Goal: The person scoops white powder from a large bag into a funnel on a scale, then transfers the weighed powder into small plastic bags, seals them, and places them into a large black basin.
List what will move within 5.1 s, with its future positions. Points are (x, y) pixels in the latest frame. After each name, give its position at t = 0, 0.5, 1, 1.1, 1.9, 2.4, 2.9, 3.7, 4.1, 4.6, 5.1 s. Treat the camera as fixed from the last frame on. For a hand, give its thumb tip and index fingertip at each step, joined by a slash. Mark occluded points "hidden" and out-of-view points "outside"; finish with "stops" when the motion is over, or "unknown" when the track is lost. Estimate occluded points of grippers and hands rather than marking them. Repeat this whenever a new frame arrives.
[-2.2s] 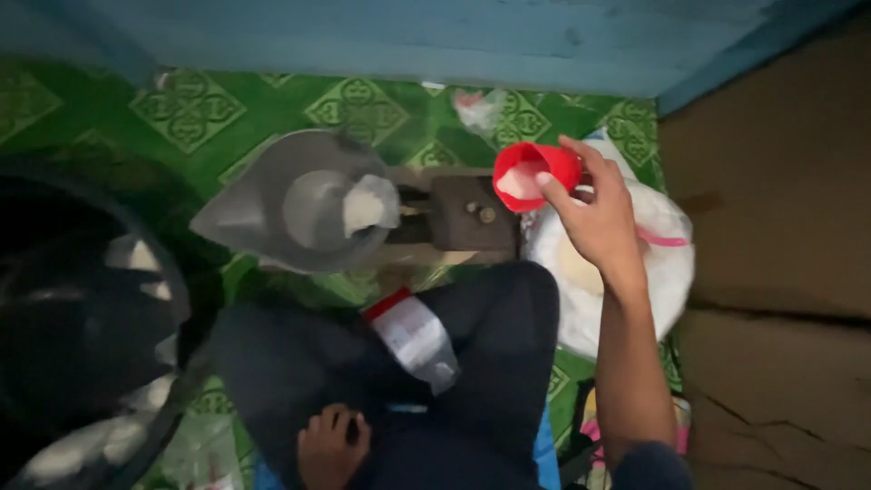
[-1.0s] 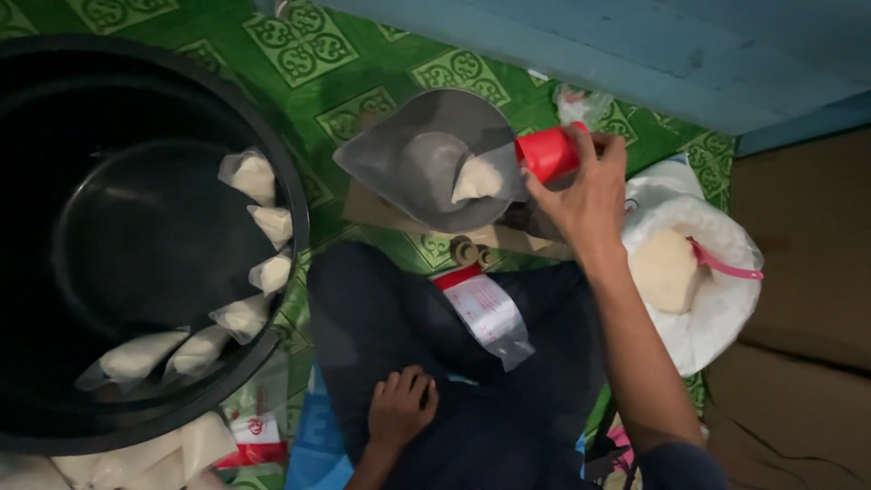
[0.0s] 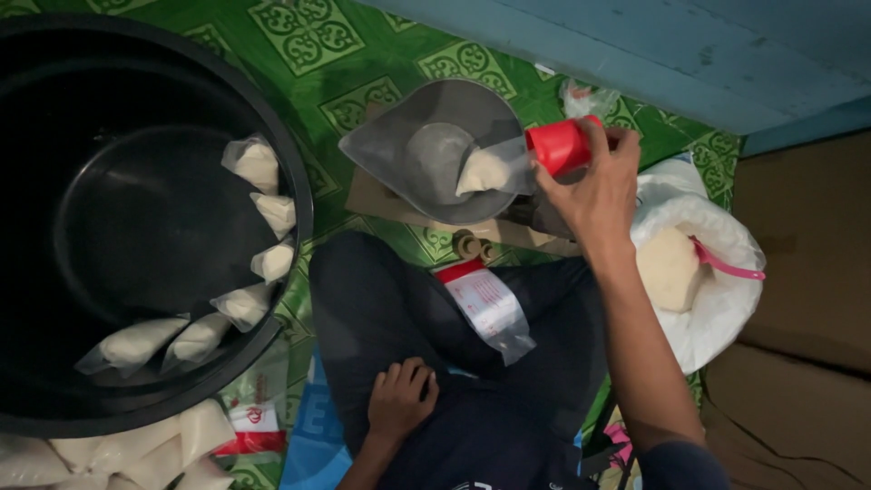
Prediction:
red plastic cup: (562, 146) (559, 143) (560, 143) (560, 143) (592, 158) (721, 225) (727, 294) (715, 276) (733, 283) (785, 260) (797, 199)
left hand: (431, 373)/(426, 375) (431, 373)/(426, 376) (431, 373)/(427, 376) (432, 373)/(427, 377) (439, 371)/(435, 372) (441, 367)/(439, 367) (443, 361)/(438, 359) (436, 363)/(434, 364) (432, 363)/(429, 363) (443, 362)/(435, 362) (449, 364)/(443, 366)
right hand: (537, 167)/(578, 121) (532, 165)/(576, 119) (533, 168)/(575, 119) (533, 169)/(577, 118) (602, 163)/(618, 141) (745, 233)/(748, 219) (713, 291)/(750, 288) (726, 281)/(730, 273) (745, 292)/(754, 282) (803, 268)/(812, 255) (827, 205)/(830, 183)

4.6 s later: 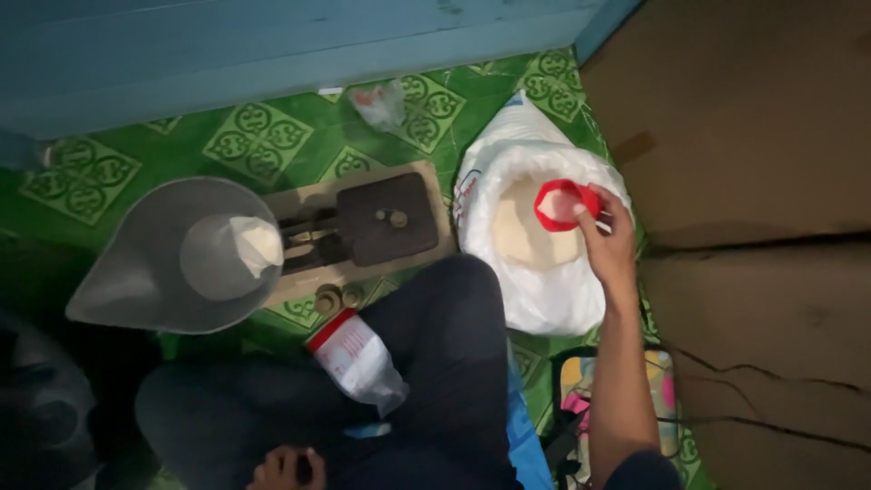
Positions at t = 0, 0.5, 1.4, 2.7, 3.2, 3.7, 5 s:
red plastic cup: (565, 206) (454, 183) (210, 241) (189, 248) stops
left hand: (309, 451)/(302, 454) (300, 458)/(294, 463) (283, 476)/(278, 476) (270, 482)/(269, 486) stops
right hand: (580, 208)/(590, 187) (470, 182)/(479, 149) (201, 262)/(214, 204) (180, 278)/(188, 219) (175, 281)/(184, 219) (184, 274)/(190, 218) (182, 277)/(182, 218)

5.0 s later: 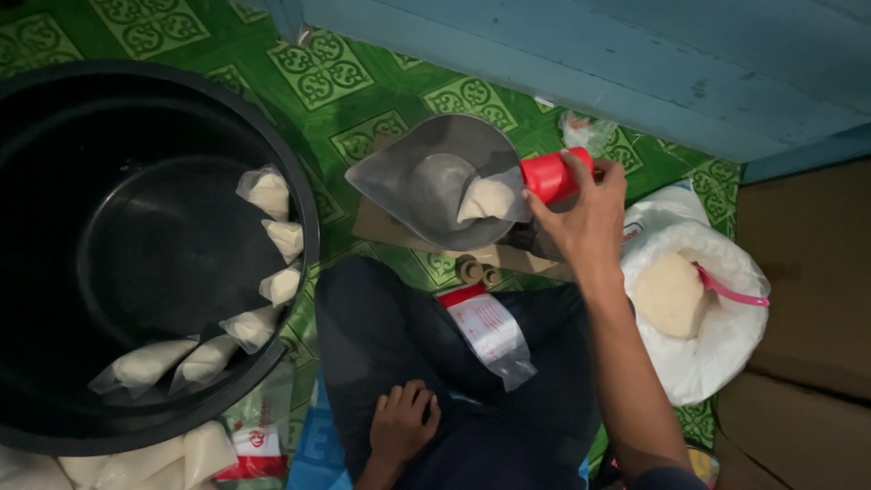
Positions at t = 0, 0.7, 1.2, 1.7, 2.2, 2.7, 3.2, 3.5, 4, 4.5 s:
red plastic cup: (555, 176) (555, 175) (555, 174) (568, 189) (654, 247) (662, 305) (650, 300) (673, 299) stops
right hand: (530, 194)/(565, 152) (528, 196)/(564, 152) (534, 191)/(570, 151) (605, 191)/(618, 167) (740, 251)/(745, 236) (701, 306)/(741, 302) (718, 301)/(725, 300) (715, 289)/(718, 285) (622, 206)/(615, 202) (539, 185)/(533, 189)

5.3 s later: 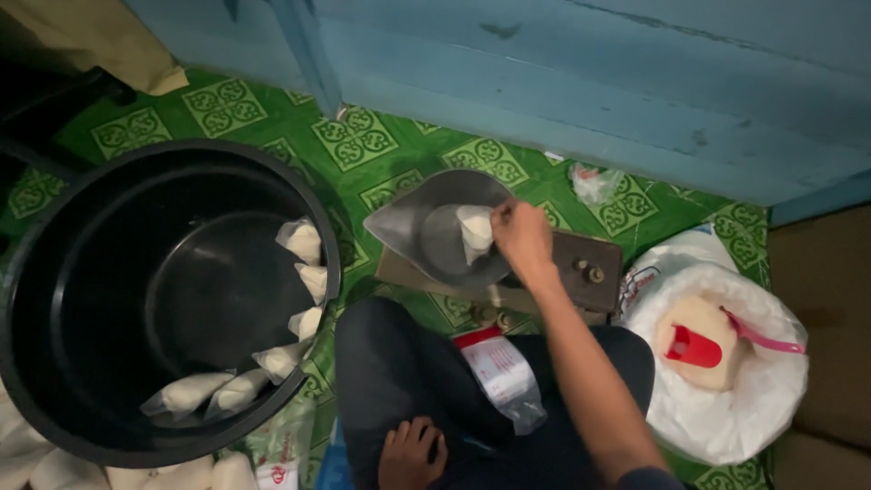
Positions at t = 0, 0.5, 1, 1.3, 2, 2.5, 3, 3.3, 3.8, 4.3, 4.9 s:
small clear bag of white powder: (475, 231) (495, 241) (494, 241) (491, 241) (495, 239) stops
left hand: (443, 436)/(436, 437) (444, 434)/(437, 435) (442, 435)/(436, 437) (444, 435)/(436, 437) (443, 433)/(435, 435) (447, 431)/(439, 438) (647, 407)/(657, 371) (662, 401)/(681, 355) (531, 390)/(514, 357) (487, 430)/(475, 414) (503, 443)/(485, 417)
right hand: (501, 212)/(498, 220) (534, 224)/(531, 231) (515, 225)/(524, 212) (508, 219)/(507, 217) (513, 221)/(523, 224) (552, 229)/(551, 237) (587, 335)/(582, 311) (680, 353)/(626, 341) (761, 358)/(772, 354) (709, 339)/(737, 335) (759, 356)/(765, 346)

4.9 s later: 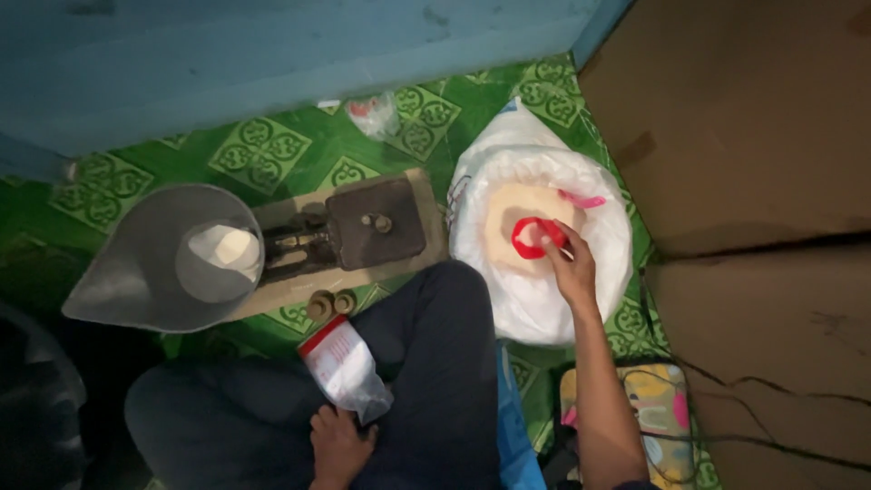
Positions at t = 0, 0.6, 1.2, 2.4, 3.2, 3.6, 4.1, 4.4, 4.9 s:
red plastic cup: (536, 237) (536, 213) (351, 185) (256, 198) (258, 200) (256, 198) (257, 200) (255, 200) (311, 205)
left hand: (375, 430)/(346, 416) (365, 419)/(353, 412) (358, 416)/(350, 413) (363, 412)/(356, 403) (357, 415)/(350, 403) (361, 415)/(355, 401) (361, 413)/(352, 403) (357, 412)/(349, 405) (375, 415)/(365, 397)
right hand: (547, 239)/(556, 222) (538, 217)/(544, 197) (255, 228)/(266, 177) (151, 276)/(116, 218) (156, 280)/(120, 221) (153, 279)/(113, 223) (154, 281)/(110, 225) (148, 279)/(107, 225) (216, 233)/(230, 194)

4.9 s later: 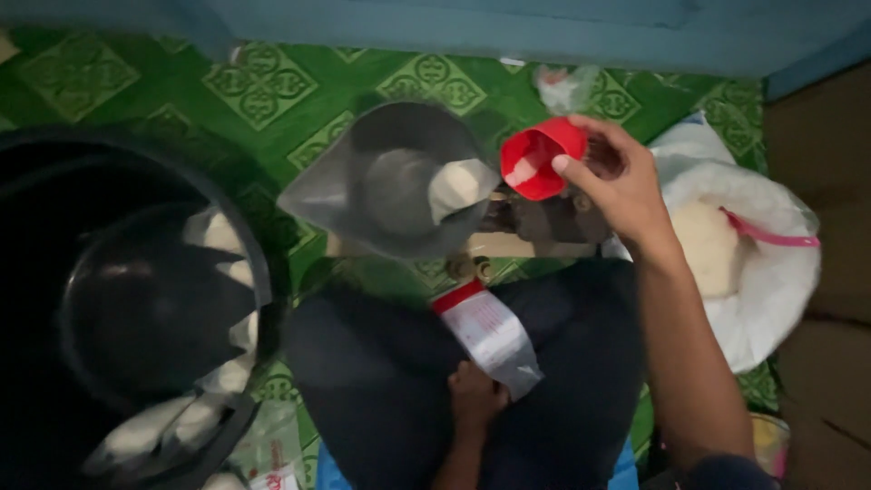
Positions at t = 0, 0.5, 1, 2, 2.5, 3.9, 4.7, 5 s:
red plastic cup: (542, 158) (748, 222) (742, 249) (765, 253) (792, 207) (494, 137) stops
left hand: (502, 387)/(491, 367) (491, 389)/(472, 372) (481, 392)/(464, 368) (496, 386)/(461, 357) (485, 390)/(472, 368) (505, 383)/(496, 367) stops
right hand: (558, 161)/(569, 122) (767, 224)/(786, 209) (718, 253)/(747, 239) (781, 262)/(790, 248) (821, 217)/(829, 190) (493, 177)/(501, 114) (487, 183)/(496, 117) (485, 184)/(495, 117)

